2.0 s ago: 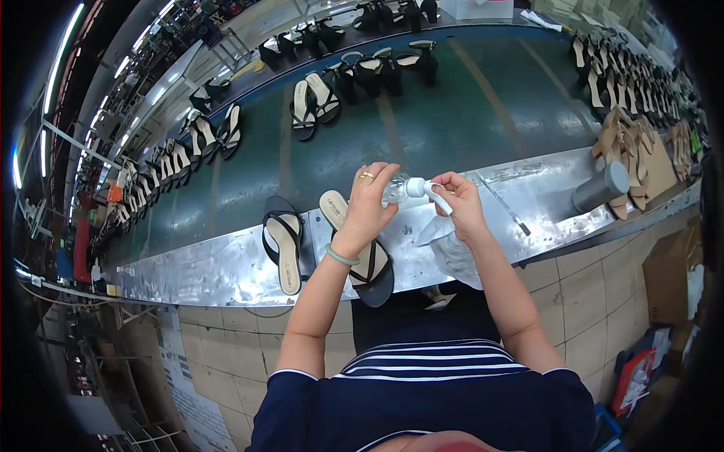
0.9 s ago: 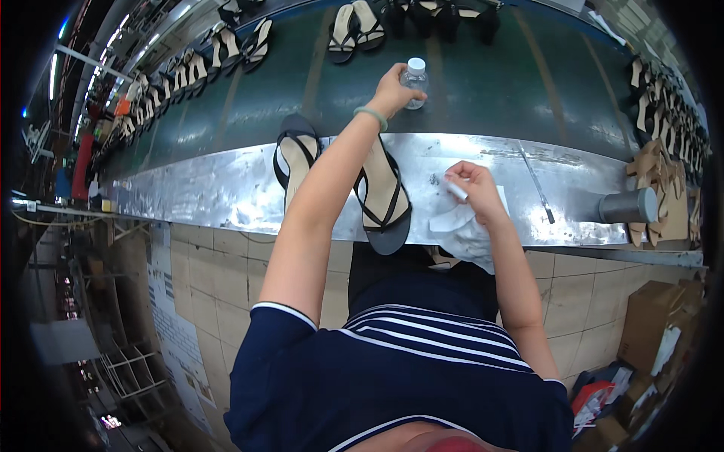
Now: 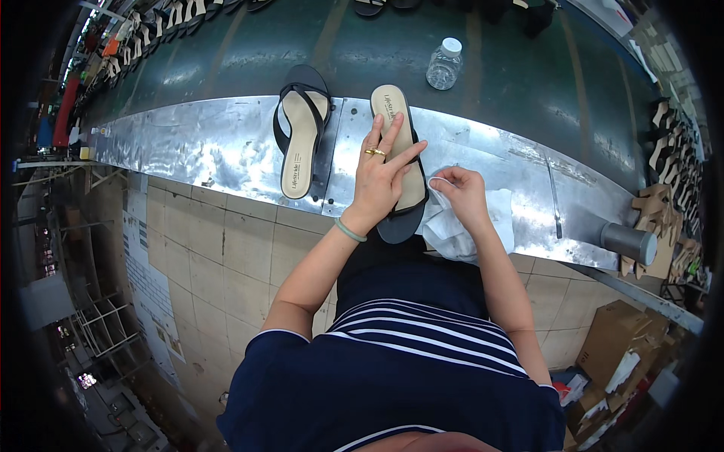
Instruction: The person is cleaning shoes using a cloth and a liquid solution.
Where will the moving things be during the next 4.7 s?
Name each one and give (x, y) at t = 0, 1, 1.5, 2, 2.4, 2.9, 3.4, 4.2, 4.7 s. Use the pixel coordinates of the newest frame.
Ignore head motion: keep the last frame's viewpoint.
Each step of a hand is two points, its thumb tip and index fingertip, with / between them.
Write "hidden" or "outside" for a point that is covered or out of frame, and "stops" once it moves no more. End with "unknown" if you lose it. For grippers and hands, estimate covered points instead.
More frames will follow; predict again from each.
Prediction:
white cleaning cloth: (451, 226) (459, 227) (451, 213) (474, 211) (474, 211) (473, 207) (475, 213) (474, 210) (476, 216)
right hand: (432, 182)/(435, 181) (434, 187)/(440, 188) (432, 166)/(434, 164) (430, 166)/(435, 163) (429, 167)/(432, 162) (429, 165)/(430, 160) (431, 172)/(432, 168) stops

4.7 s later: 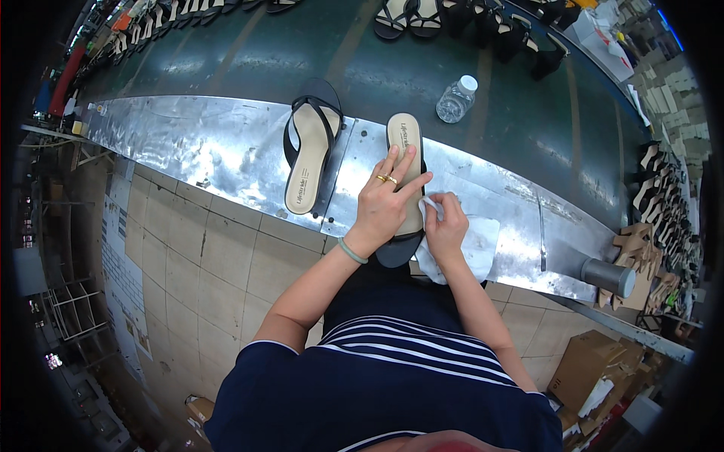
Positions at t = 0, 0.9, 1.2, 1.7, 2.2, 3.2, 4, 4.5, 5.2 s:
left hand: (405, 188)/(429, 174) (406, 188)/(429, 173) (404, 186)/(426, 169) (412, 185)/(416, 175) (429, 227)/(428, 198) (423, 218)/(418, 193) (421, 220)/(416, 188) stops
right hand: (430, 200)/(433, 198) (429, 196)/(432, 194) (428, 192)/(431, 188) (430, 194)/(432, 191) (457, 190)/(460, 189) (430, 183)/(430, 179) (431, 183)/(429, 180) (431, 186)/(429, 186) (429, 184)/(429, 186)

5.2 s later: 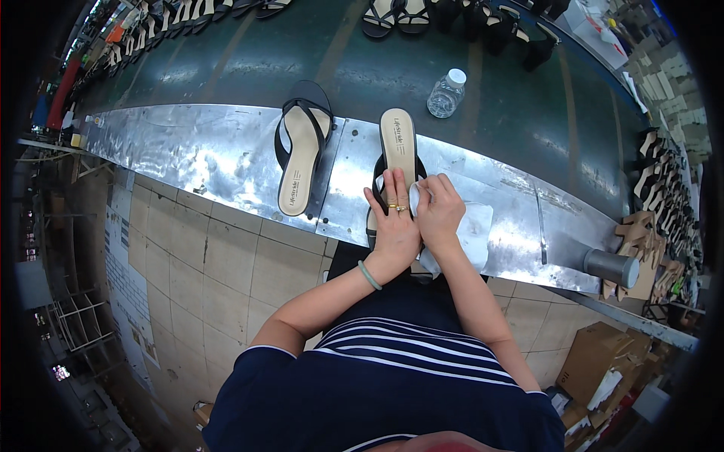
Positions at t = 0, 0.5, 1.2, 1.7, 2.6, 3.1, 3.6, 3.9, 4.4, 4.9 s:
white cleaning cloth: (466, 234) (452, 228) (448, 246) (444, 246) (439, 238) (471, 239) (469, 229) (470, 231) (471, 242) (471, 234)
left hand: (419, 220)/(409, 184) (424, 222)/(421, 196) (425, 224)/(422, 199) (398, 180)/(402, 153) (399, 181)/(417, 157) stops
right hand: (423, 181)/(422, 183) (451, 162)/(455, 161) (443, 189)/(446, 188) (429, 194)/(431, 192) (430, 187)/(434, 185) stops

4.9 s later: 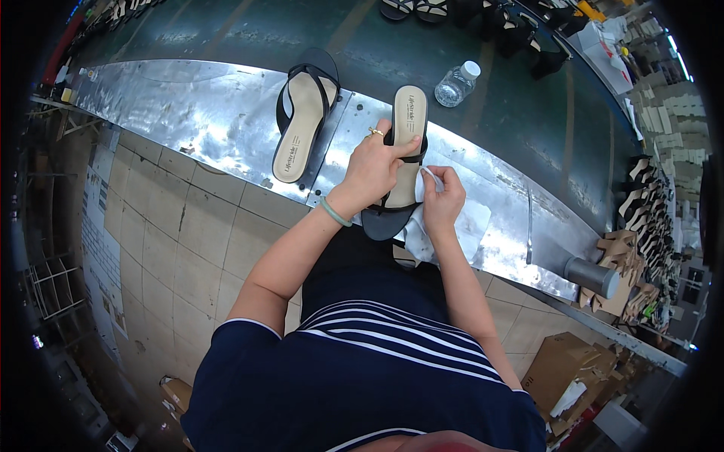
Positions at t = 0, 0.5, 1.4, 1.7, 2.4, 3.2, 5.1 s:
white cleaning cloth: (463, 226) (461, 230) (462, 226) (434, 224) stops

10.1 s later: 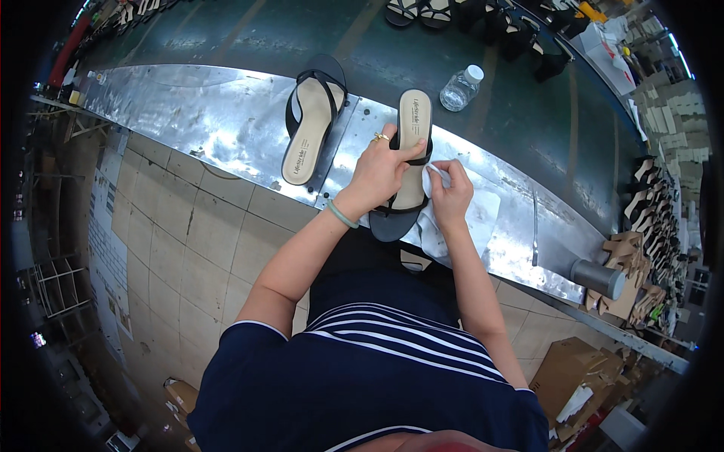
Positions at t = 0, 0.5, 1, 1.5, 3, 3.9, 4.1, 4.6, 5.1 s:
white cleaning cloth: (434, 226) (434, 233) (434, 226) (445, 225) (452, 221) (457, 234) (465, 241) stops
left hand: (403, 167)/(426, 148) (403, 169)/(426, 148) (402, 168)/(425, 147) (404, 168)/(427, 146) (406, 167)/(429, 145) (406, 169)/(424, 146) (404, 167)/(413, 140) (392, 160)/(401, 144) (404, 181)/(416, 141)
right hand: (433, 173)/(438, 173) (434, 180)/(438, 180) (434, 173)/(438, 173) (434, 179)/(439, 177) (439, 167)/(443, 165) (447, 188)/(449, 187) (473, 191)/(475, 190) (470, 195)/(472, 195) (469, 196)/(471, 196)

